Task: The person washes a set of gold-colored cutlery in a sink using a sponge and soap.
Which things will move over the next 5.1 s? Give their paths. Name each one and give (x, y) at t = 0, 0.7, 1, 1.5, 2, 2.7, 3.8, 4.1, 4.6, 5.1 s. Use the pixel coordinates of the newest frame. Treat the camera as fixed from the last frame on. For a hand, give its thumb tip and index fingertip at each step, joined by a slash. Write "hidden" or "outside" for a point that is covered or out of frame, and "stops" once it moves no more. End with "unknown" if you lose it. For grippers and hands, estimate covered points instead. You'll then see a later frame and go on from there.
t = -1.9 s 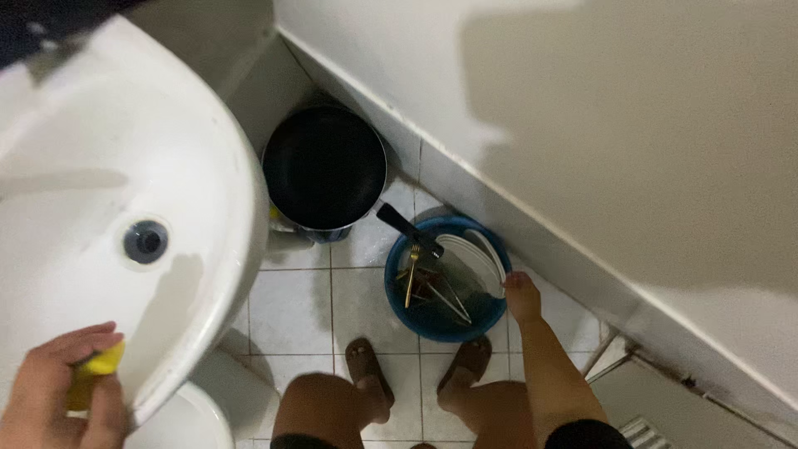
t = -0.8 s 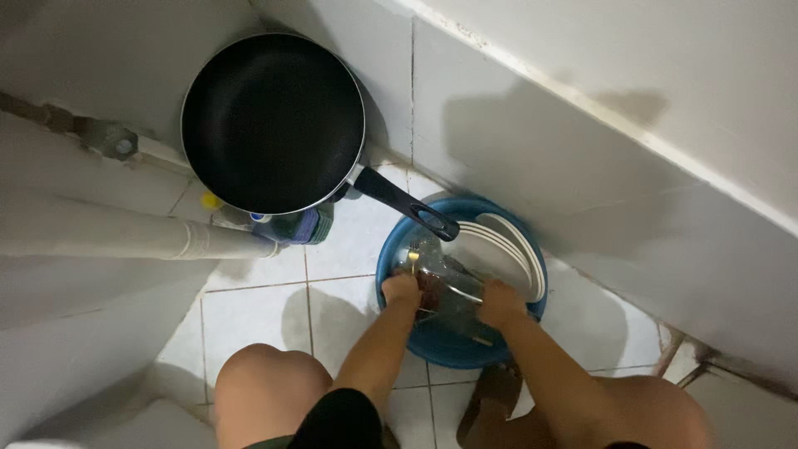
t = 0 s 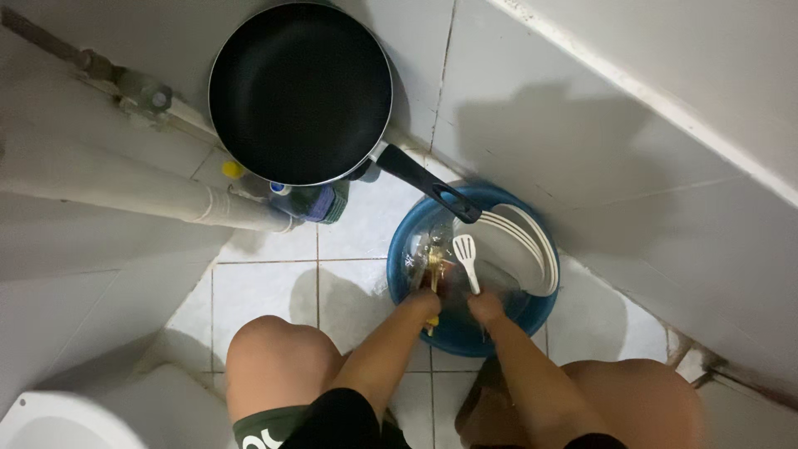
yellow sponge: (431, 323) (437, 326) (439, 327) (422, 300) (406, 276) (421, 298) hidden hidden hidden hidden
bunch of gold cutlery: (434, 277) (444, 282) (450, 280) (489, 270) (496, 280) (489, 272) (464, 297) (486, 256) (494, 258) (480, 281)
left hand: (434, 309)/(435, 295) (427, 323)/(425, 312) (443, 314)/(438, 310) (414, 251)/(409, 252) (412, 267)/(409, 264) (439, 276)/(425, 290) (442, 314)/(433, 320) (465, 338)/(448, 343) (427, 305)/(425, 305) (449, 324)/(435, 315)
right hand: (463, 289)/(471, 287) (439, 276)/(422, 304) (438, 275)/(430, 281) (486, 281)/(481, 286) (482, 276)/(478, 282) (477, 273)/(478, 272) (447, 273)/(439, 282) (483, 269)/(491, 260) (488, 272)/(489, 278) (468, 291)/(475, 301)

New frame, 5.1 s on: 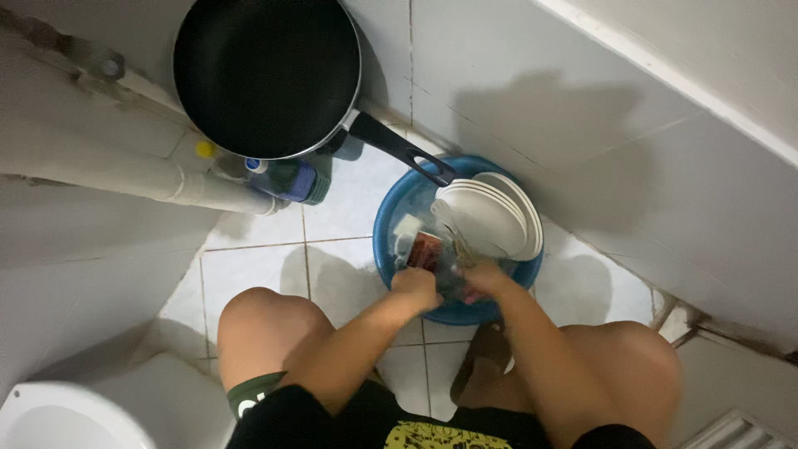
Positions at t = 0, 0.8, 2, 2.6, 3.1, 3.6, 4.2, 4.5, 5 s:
yellow sponge: hidden hidden hidden (392, 290) (366, 421) outside hidden hidden hidden
bunch of gold cutlery: (466, 258) (450, 265) (455, 257) (462, 262) (500, 341) outside outside outside outside
slotted metal tongs: (454, 237) (457, 235) (446, 240) (443, 254) (482, 347) hidden hidden hidden hidden
small white cup: (408, 228) (408, 228) (410, 255) (411, 264) (400, 370) hidden outside outside outside
left hand: (436, 300)/(423, 292) (428, 309)/(423, 303) (389, 254)/(388, 244) (396, 273)/(406, 264) (381, 360)/(380, 355) unknown
right hand: (455, 269)/(463, 280) (446, 285)/(449, 279) (444, 270)/(453, 269) (452, 276)/(459, 285) (497, 367)/(503, 370) unknown

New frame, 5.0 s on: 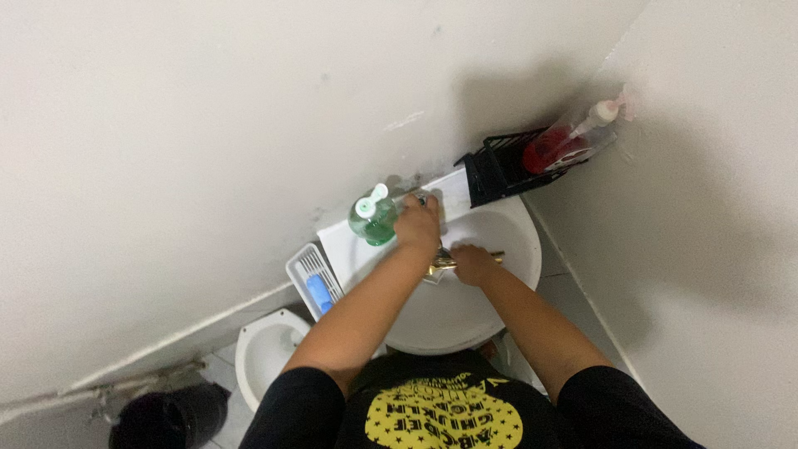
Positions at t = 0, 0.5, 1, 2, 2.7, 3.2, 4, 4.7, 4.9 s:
yellow sponge: hidden hidden (434, 264) hidden hidden (404, 271) (413, 264) (424, 272) (420, 271)
green dish soap bottle: (373, 217) (373, 217) (373, 217) (373, 217) (373, 217) (370, 201) (469, 246) (464, 253) (468, 258)
bunch of gold cutlery: (461, 261) (473, 242) (474, 237) (458, 239) (437, 238) (414, 253) stops
chrome faucet knob: (421, 203) (415, 194) (423, 199) (404, 187) (400, 201) stops
left hand: (425, 225)/(427, 198) (426, 210)/(417, 183) (441, 247)/(444, 247) (416, 203)/(409, 184) (429, 255)/(424, 246) (405, 272)/(413, 265) (408, 259)/(421, 243) (415, 259)/(433, 249) (412, 258)/(431, 246)
right hand: (459, 267)/(454, 261) (414, 246)/(417, 248) (444, 241)/(444, 249) (411, 247)/(413, 243) (455, 236)/(460, 234) (361, 220)/(361, 180) (472, 272)/(456, 227) (472, 277)/(459, 242) (476, 280)/(460, 242)

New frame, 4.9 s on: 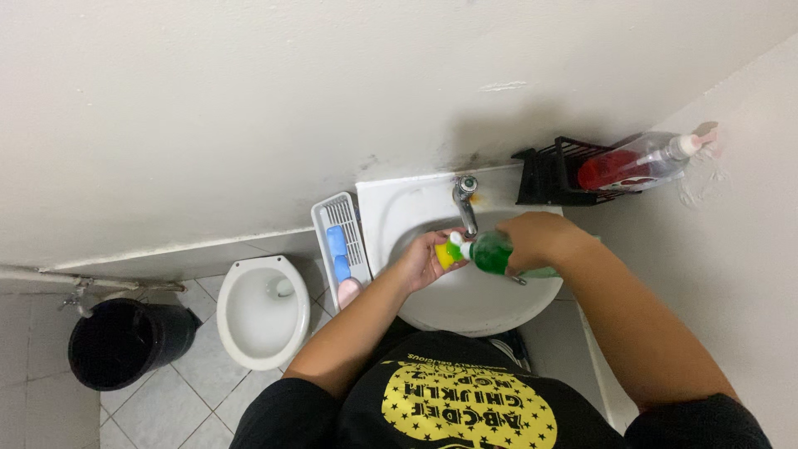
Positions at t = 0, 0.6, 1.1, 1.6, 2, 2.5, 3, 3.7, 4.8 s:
yellow sponge: (448, 253) (428, 240) (405, 255) (405, 253) (409, 261) (422, 248) (449, 253) (464, 249) (476, 215)
green dish soap bottle: (501, 253) (481, 206) (409, 184) stops
gold spoon: hidden hidden hidden hidden hidden (471, 250) (481, 267) (466, 234) (487, 209)
left hand: (444, 238)/(466, 231) (433, 229)/(441, 221) (407, 237)/(415, 245) (406, 233)/(414, 247) (414, 244)/(418, 257) (421, 253)/(424, 238) (450, 263)/(452, 248) (460, 233)/(472, 224) (492, 213)/(493, 198)
right hand: (513, 278)/(503, 235) (474, 244)/(481, 192) (406, 204)/(412, 164) (461, 206)/(468, 206) (453, 243)/(451, 243) (463, 262)/(459, 262) (476, 273)/(471, 273) (485, 257)/(477, 251) (483, 236)/(473, 234)

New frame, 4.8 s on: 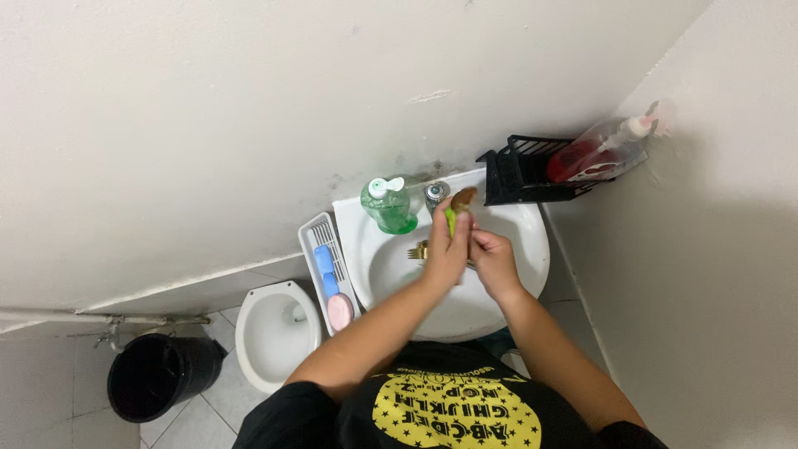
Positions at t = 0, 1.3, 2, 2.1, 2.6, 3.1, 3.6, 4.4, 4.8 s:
yellow sponge: (450, 221) (448, 249) (453, 227) (454, 224) (458, 207) (461, 222) (459, 254) (453, 236) (450, 227)
gold spoon: (464, 212) (504, 202) hidden hidden hidden hidden hidden hidden hidden
gold spoon: hidden hidden hidden hidden (454, 214) (452, 225) (512, 201) hidden hidden
gold fork: hidden hidden hidden hidden hidden hidden hidden (453, 256) (455, 227)
left hand: (465, 217)/(465, 202) (460, 249)/(464, 244) (471, 229)/(450, 238) (465, 225)/(447, 239) (444, 211)/(458, 200) (457, 211)/(460, 218) (469, 242)/(462, 254) (429, 198)/(432, 227) (425, 206)/(446, 219)
right hand: (466, 239)/(456, 238) (503, 208)/(484, 219) (460, 248)/(463, 257) (463, 246)/(466, 252) (461, 227)/(448, 232) (461, 237)/(460, 239) (522, 193)/(510, 197) (458, 255)/(467, 275) (464, 239)/(458, 255)

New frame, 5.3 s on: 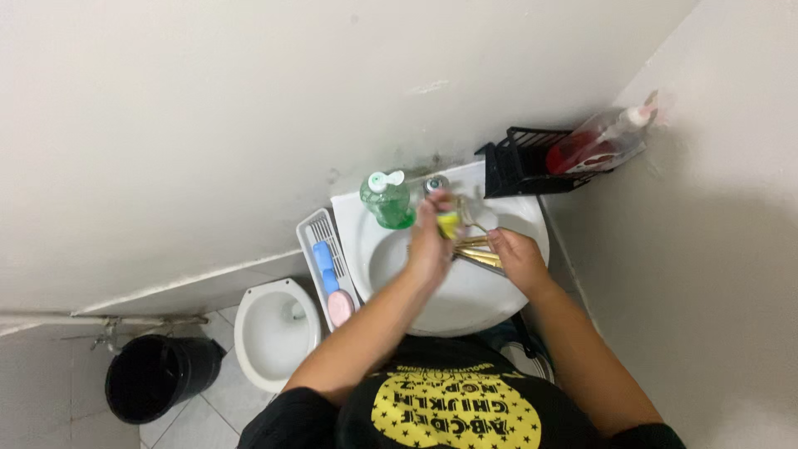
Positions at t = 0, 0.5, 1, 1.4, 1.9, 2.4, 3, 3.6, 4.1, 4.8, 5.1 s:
yellow sponge: (448, 224) (459, 233) (438, 244) (423, 252) (408, 260) (400, 249) (435, 242) (432, 262) (426, 222) (464, 218) (470, 227)
gold fork: (476, 224) (472, 206) (523, 195) (429, 270) (430, 254) (430, 254) hidden hidden hidden hidden hidden
gold fork: hidden hidden hidden hidden hidden hidden (449, 251) (456, 257) (461, 245) (479, 206) (500, 188)
left hand: (424, 199)/(449, 196) (462, 213)/(467, 227) (458, 279)/(447, 274) (412, 260)/(415, 260) (407, 267)/(409, 254) (401, 254)/(398, 241) (436, 242)/(432, 232) (426, 246)/(440, 244) (420, 219)/(435, 220) (469, 225)/(474, 218) (474, 232)/(481, 231)
right hand: (491, 232)/(485, 245) (480, 225)/(474, 219) (518, 190)/(508, 197) (441, 281)/(442, 281) (449, 233)/(450, 234) (456, 233)/(448, 230) (459, 262)/(453, 263) (468, 268)/(465, 275) (486, 259)/(483, 267) (478, 209)/(471, 209) (498, 191)/(482, 196)

